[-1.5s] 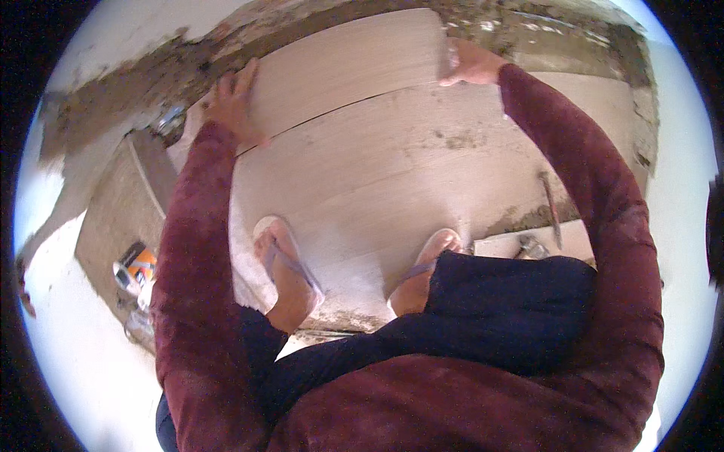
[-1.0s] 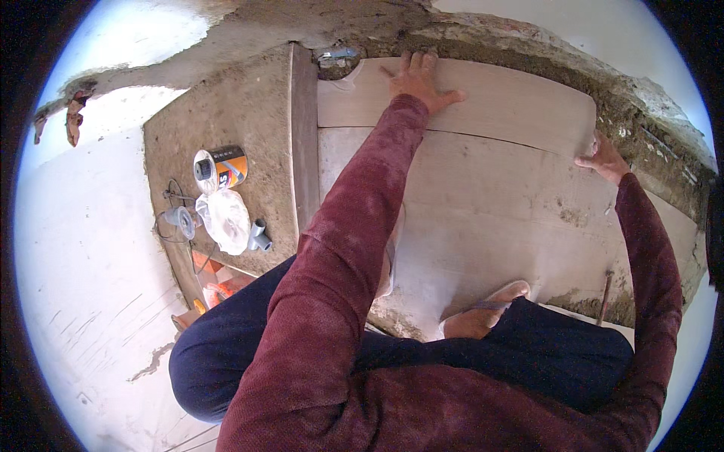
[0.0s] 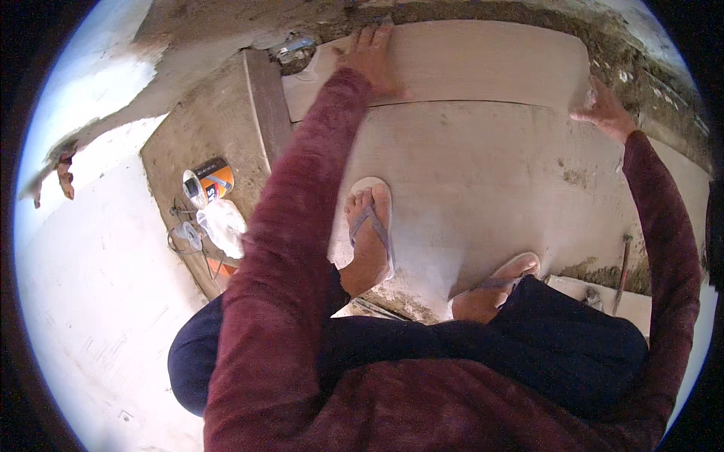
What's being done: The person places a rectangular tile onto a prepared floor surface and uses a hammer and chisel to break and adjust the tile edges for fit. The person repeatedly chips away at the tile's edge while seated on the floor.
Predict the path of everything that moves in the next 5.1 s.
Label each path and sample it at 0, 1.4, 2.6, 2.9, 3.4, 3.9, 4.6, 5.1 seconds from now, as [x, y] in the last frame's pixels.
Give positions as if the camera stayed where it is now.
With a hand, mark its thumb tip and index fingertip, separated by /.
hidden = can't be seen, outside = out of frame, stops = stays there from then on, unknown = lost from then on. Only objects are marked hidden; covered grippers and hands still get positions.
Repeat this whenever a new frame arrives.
beige notched rectangular tile: [447, 62] [427, 64] [446, 67] [446, 65] [443, 68] [446, 66] [451, 61] [481, 126]
left hand: [406, 88]/[386, 22] [352, 61]/[369, 20] [304, 124]/[298, 67] [302, 124]/[295, 69] [303, 127]/[293, 71] [306, 126]/[297, 70] [317, 115]/[306, 64] [331, 95]/[317, 71]
right hand: [572, 113]/[580, 72] [567, 113]/[579, 71] [575, 111]/[583, 84] [574, 113]/[583, 84] [569, 116]/[575, 83] [574, 79]/[575, 93] [581, 78]/[584, 78] [620, 195]/[624, 189]

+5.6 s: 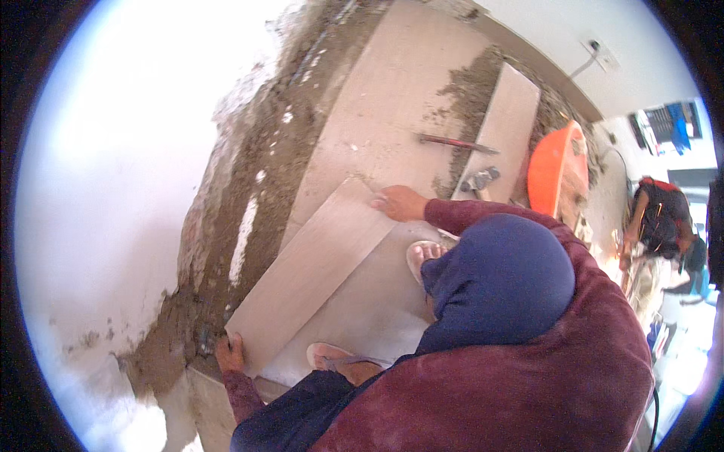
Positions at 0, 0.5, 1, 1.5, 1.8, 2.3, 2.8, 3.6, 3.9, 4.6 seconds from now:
beige notched rectangular tile: [305, 275] [301, 279] [292, 278] [313, 274] [313, 274] [313, 274] [313, 274] [313, 274] [313, 274] [316, 245]
wooden-handled ball-peen hammer: [483, 190] [483, 190] [483, 190] [483, 190] [483, 190] [483, 190] [483, 190] [489, 215] [497, 216] [497, 211]
left hand: [238, 337]/[230, 336] [235, 339]/[226, 341] [217, 323]/[213, 319] [54, 280]/[57, 207] [47, 311]/[57, 205] [54, 303]/[51, 207] [62, 283]/[66, 206] [77, 288]/[79, 230] [79, 290]/[85, 222] [270, 265]/[268, 266]
right hand: [378, 208]/[382, 204] [358, 216]/[374, 212] [373, 206]/[381, 199] [483, 179]/[458, 198] [520, 201]/[483, 209] [460, 206]/[454, 170] [443, 211]/[447, 202] [501, 221]/[513, 202] [497, 225]/[503, 218] [424, 236]/[429, 223]

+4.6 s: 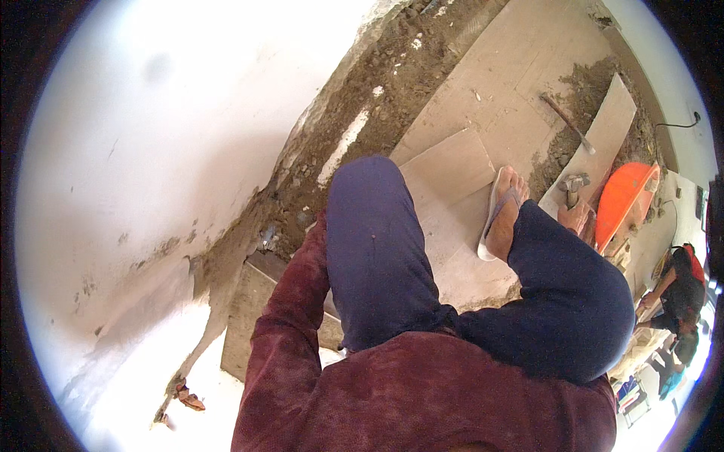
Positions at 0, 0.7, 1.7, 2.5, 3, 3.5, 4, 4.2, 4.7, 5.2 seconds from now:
beige notched rectangular tile: [430, 175] [442, 179] [323, 149] [323, 153] [418, 67] stops
wooden-handled ball-peen hammer: [574, 203] [570, 196] [588, 197] [582, 101] [637, 54] [635, 40] [604, 7] [589, 1] outside outside
reddish steel chisel: [567, 121] [567, 121] [567, 121] [543, 103] [522, 36] outside outside outside [480, 6] [479, 9]
left hand: [368, 178]/[363, 177] [370, 195]/[360, 193] [300, 170]/[283, 165] [296, 170]/[283, 158] [442, 57]/[426, 40] outside outside/[476, 3] outside/[476, 4] [484, 11]/[481, 14] [486, 11]/[481, 13]
right hand: [506, 195]/[514, 185] [516, 214]/[526, 201] [564, 200]/[572, 193] [549, 110]/[554, 108] [527, 47]/[525, 42] [569, 9]/[563, 9] [587, 16]/[590, 22] [576, 19]/[579, 25] [566, 5]/[567, 5] [530, 8]/[536, 6]

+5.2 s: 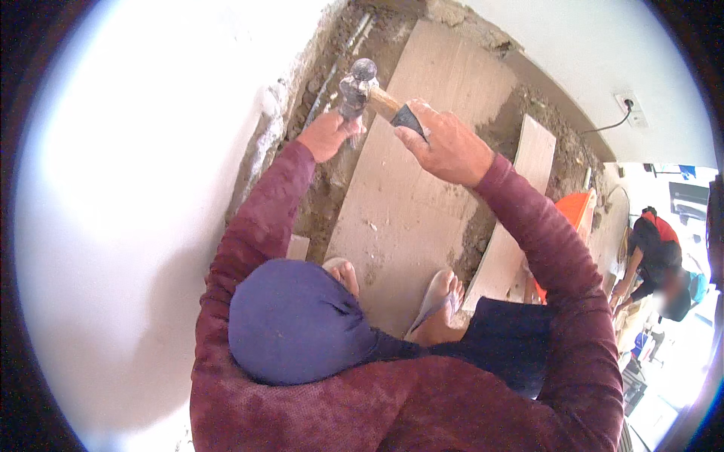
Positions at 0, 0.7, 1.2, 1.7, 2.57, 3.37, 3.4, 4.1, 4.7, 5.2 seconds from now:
wooden-handled ball-peen hammer: [409, 121] [430, 81] [412, 99] [425, 125] [511, 58] [422, 106] [429, 88] [523, 90] [481, 100] [489, 114]
reddish steel chisel: [352, 129] [345, 123] [349, 121] [354, 125] [348, 121] [354, 123] [349, 125] [355, 121] [346, 121] [375, 112]
left hand: [362, 124]/[358, 127] [356, 120]/[350, 124] [362, 122]/[356, 124] [364, 125]/[358, 128] [357, 122]/[351, 126] [362, 123]/[357, 125] [359, 123]/[354, 126] [364, 121]/[359, 125] [354, 124]/[349, 126] [388, 116]/[384, 113]
right hand: [400, 131]/[411, 113] [419, 86]/[422, 64] [405, 108]/[416, 88] [419, 126]/[420, 113] [476, 35]/outside [417, 114]/[426, 98] [421, 105]/[431, 89] [521, 49]/[484, 10] [443, 85]/[423, 63] [473, 127]/[471, 97]

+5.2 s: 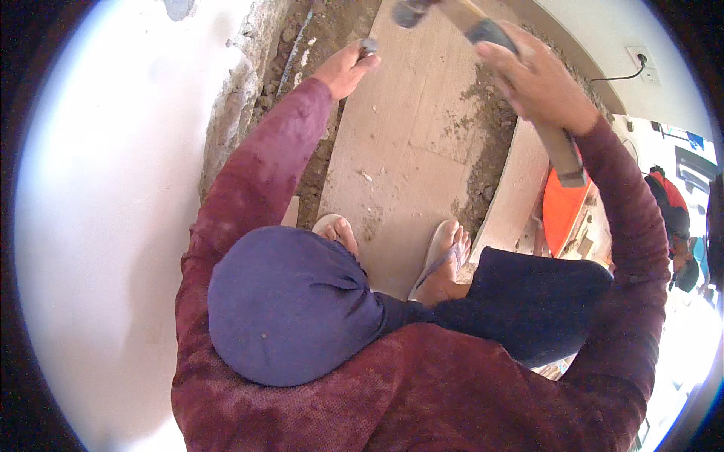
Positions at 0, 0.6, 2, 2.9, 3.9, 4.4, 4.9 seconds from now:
wooden-handled ball-peen hammer: [498, 47] [481, 121] [440, 167] stops
reddish steel chisel: [362, 54] [307, 89] [436, 86] [284, 154] [285, 117] [296, 133] [264, 142]
broken mortar chunk: [325, 117] [325, 117] [417, 98] hidden hidden hidden hidden
left hand: [377, 57]/[373, 55] [320, 105]/[310, 80] [456, 119]/[460, 89] [312, 153]/[311, 136] [300, 126]/[285, 103] [306, 142]/[302, 144] [288, 117]/[288, 112]
right hand: [479, 61]/[475, 27] [484, 139]/[483, 108] [472, 126]/[462, 98] [463, 184]/[460, 164] [587, 168]/[579, 167] [534, 171]/[535, 161] [466, 196]/[462, 187]

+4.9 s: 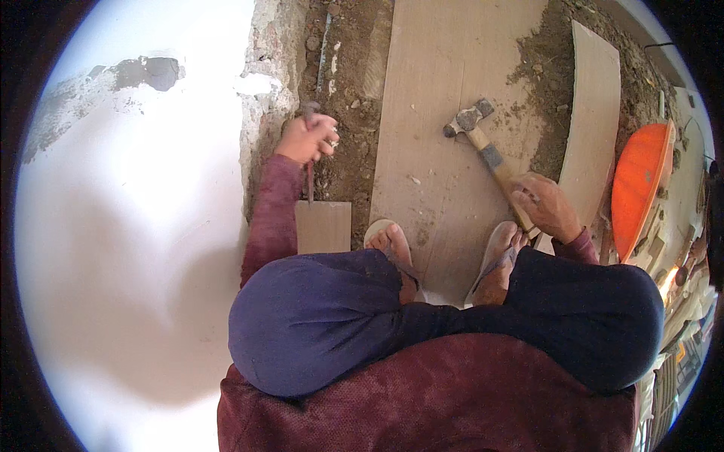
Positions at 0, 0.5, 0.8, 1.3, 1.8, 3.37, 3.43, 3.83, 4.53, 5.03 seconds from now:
wooden-handled ball-peen hammer: [493, 159] [496, 160] [493, 160] [498, 155] outside [444, 51] [447, 41] [588, 7] [442, 51] [439, 50]
reddish steel chisel: [310, 153] [289, 88] [362, 141] [325, 68] [351, 32] [383, 47] [381, 40] [381, 26] [377, 40] [384, 33]
left hand: [329, 127]/[330, 120] [297, 90]/[287, 86] [365, 153]/[357, 133] [319, 36]/[329, 46] [366, 31]/[365, 34] [392, 44]/[380, 48] [391, 44]/[379, 49] [395, 41]/[386, 41] [388, 42]/[381, 43] [395, 41]/[387, 41]
right hand: [520, 197]/[517, 186] [513, 207]/[507, 193] [513, 207]/[510, 189] [508, 188]/[517, 156] outside [444, 45]/[451, 8] [442, 53]/[448, 18] outside [433, 67]/[447, 46] [433, 50]/[442, 18]

